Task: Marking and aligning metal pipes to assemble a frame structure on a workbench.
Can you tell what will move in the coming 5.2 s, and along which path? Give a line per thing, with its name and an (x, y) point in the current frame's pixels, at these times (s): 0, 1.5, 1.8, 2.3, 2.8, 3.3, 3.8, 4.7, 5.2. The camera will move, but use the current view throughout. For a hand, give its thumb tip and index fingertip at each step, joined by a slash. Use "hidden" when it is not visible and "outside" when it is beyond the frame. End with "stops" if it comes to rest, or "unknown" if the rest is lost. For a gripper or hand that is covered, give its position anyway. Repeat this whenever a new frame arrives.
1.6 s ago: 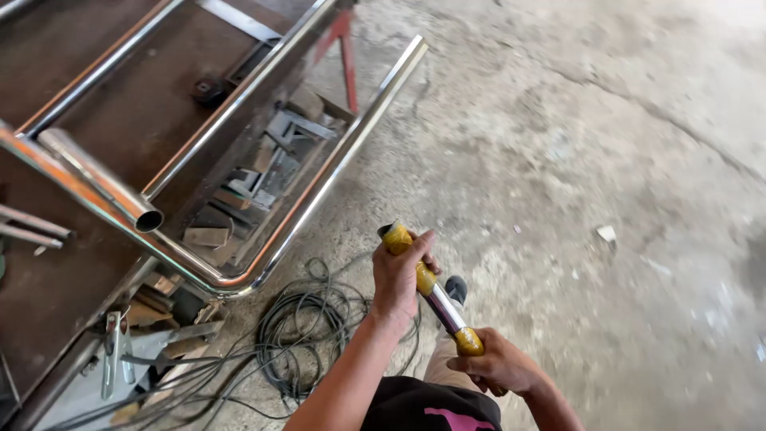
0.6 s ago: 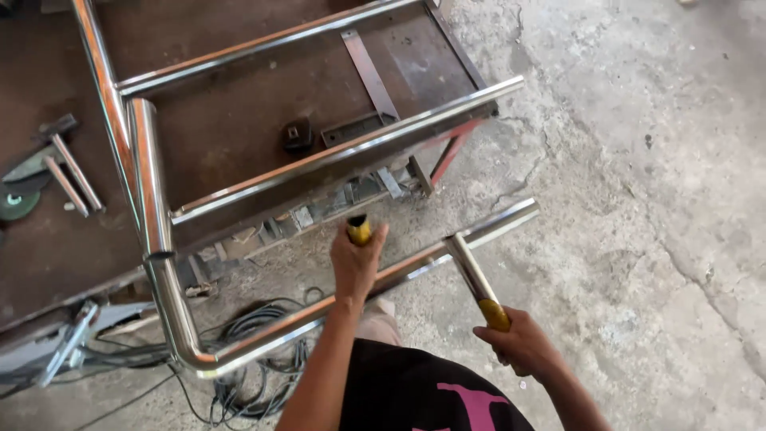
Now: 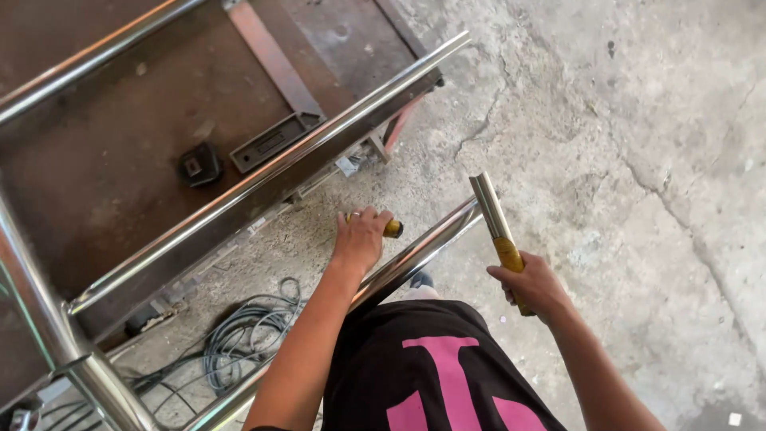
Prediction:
short yellow pipe sleeve: (378, 225) (432, 209) (426, 215) (427, 226) (429, 229) (419, 225) (425, 227) (430, 198) (430, 193)
thin steel pipe with yellow wrap: (503, 243) (520, 247) (521, 250) (524, 251) (527, 255) (524, 257) (523, 257) (524, 260) (527, 263)
left hand: (376, 228)/(388, 219) (447, 195)/(429, 196) (440, 202)/(421, 202) (439, 217)/(427, 213) (441, 220)/(426, 215) (432, 211)/(411, 211) (444, 212)/(419, 212) (452, 188)/(417, 179) (430, 204)/(431, 179)
right hand: (490, 270)/(502, 276) (511, 275)/(522, 280) (514, 278)/(523, 281) (516, 278)/(526, 280) (518, 281)/(526, 283) (517, 284)/(525, 286) (515, 284)/(524, 286) (520, 287)/(526, 288) (521, 289)/(528, 291)

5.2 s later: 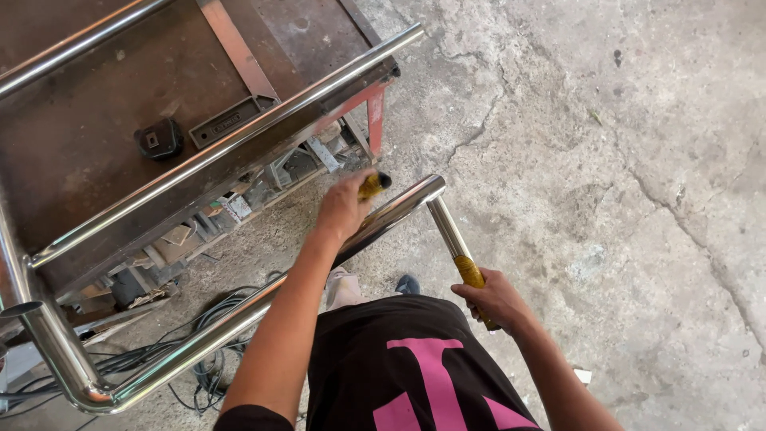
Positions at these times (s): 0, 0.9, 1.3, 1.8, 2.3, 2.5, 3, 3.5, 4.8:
short yellow pipe sleeve: (369, 187) (373, 187) (376, 190) (370, 181) (371, 180) (366, 214) (282, 259) (171, 225) (361, 77)
thin steel pipe with yellow wrap: (463, 262) (465, 264) (465, 263) (468, 264) (470, 264) (457, 250) (264, 240) (158, 238) outside
left hand: (369, 198)/(371, 173) (365, 181)/(372, 186) (371, 182)/(374, 182) (373, 187)/(380, 184) (368, 180)/(376, 173) (384, 208)/(373, 197) (274, 245)/(277, 235) (160, 236)/(171, 215) outside
right hand: (454, 288)/(464, 292) (456, 290)/(465, 293) (457, 288)/(466, 292) (457, 288)/(467, 292) (459, 289)/(469, 293) (447, 278)/(458, 280) (315, 290)/(315, 268) (190, 259)/(194, 235) (354, 72)/(361, 76)

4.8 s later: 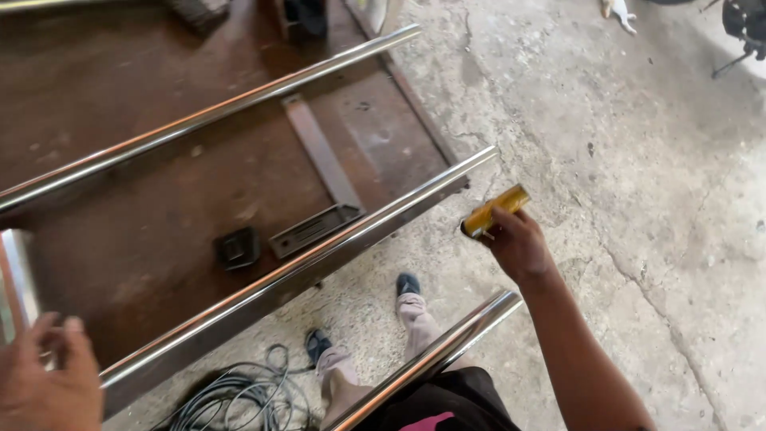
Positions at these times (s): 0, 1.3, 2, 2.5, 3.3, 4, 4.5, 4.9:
short yellow pipe sleeve: (496, 211) (504, 155) (508, 147) (502, 150) (521, 130) (519, 129) (511, 131) (521, 121)
welded steel tube frame: (305, 261) (305, 261) (305, 261) (305, 261) (305, 261) (332, 245) stops
left hand: (69, 330)/(48, 324) (400, 388)/(388, 392) (401, 384)/(391, 390) (392, 389)/(388, 410) (389, 388)/(384, 411) (397, 379)/(394, 401) (399, 379)/(395, 397) (404, 380)/(397, 389)
right hand: (500, 213)/(485, 203) (508, 155)/(501, 152) (509, 151)/(503, 140) (506, 146)/(493, 150) (523, 128)/(510, 128) (518, 112)/(511, 120) (503, 115)/(502, 121) (511, 104)/(516, 116)

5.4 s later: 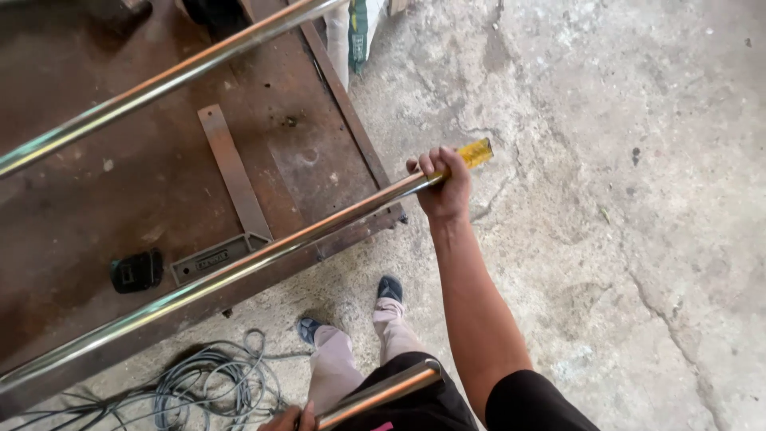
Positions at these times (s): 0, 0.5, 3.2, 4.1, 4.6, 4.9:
short yellow pipe sleeve: (462, 160) (459, 164) (184, 172) (195, 186) (204, 183) (327, 230)
welded steel tube frame: (239, 269) (237, 271) (99, 243) (107, 256) (116, 258) (166, 259)
right hand: (443, 149)/(451, 165) (454, 143)/(458, 155) (63, 229)/(104, 227) (78, 247)/(116, 244) (96, 230)/(118, 223) (335, 209)/(284, 205)

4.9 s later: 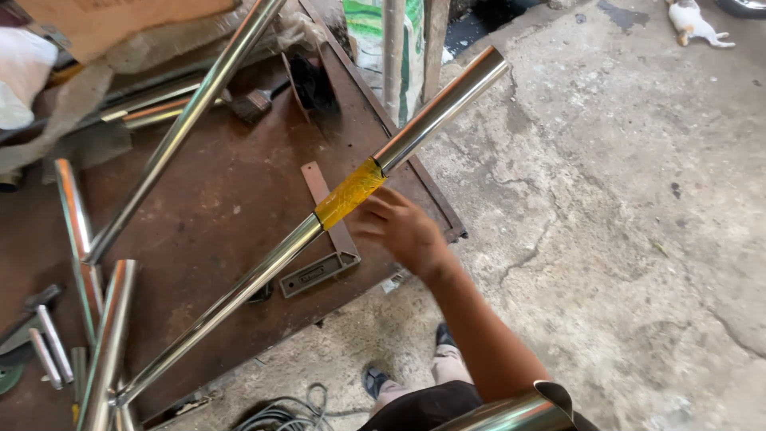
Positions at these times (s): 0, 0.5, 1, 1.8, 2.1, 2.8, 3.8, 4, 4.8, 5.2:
thick notched steel pipe: (109, 347) (109, 347) (109, 347) (109, 347) (109, 347) (247, 276) (509, 294) (493, 297) (484, 298) (478, 297)
welded steel tube frame: (266, 287) (298, 298) (293, 316) (310, 303) (333, 286) (306, 314) stops
right hand: (413, 214)/(372, 219) (504, 371)/(477, 361) (484, 400)/(468, 375) (478, 382)/(468, 365) (481, 361)/(478, 353) (473, 297)/(481, 292) (495, 341)/(500, 335) (486, 343)/(490, 333) (497, 381)/(498, 356) (493, 387)/(493, 350)

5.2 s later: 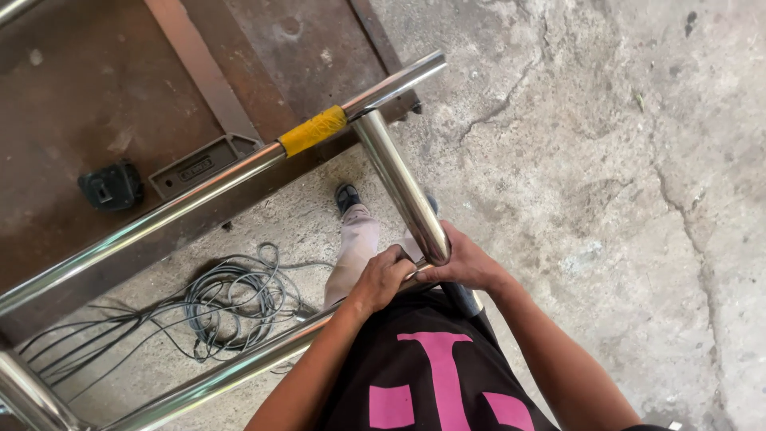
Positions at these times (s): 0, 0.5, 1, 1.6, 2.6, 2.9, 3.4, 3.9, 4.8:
metal try square: (224, 102) (224, 102) (212, 77) (177, 74) (364, 202) (368, 200) (372, 196) (373, 195) (215, 69)
left hand: (418, 267)/(411, 272) (210, 167)/(191, 137) (253, 107)/(213, 114) (205, 91)/(184, 113) (394, 243)/(373, 230) (399, 238)/(376, 228) (401, 235)/(377, 223) (403, 235)/(379, 225) (276, 104)/(248, 89)

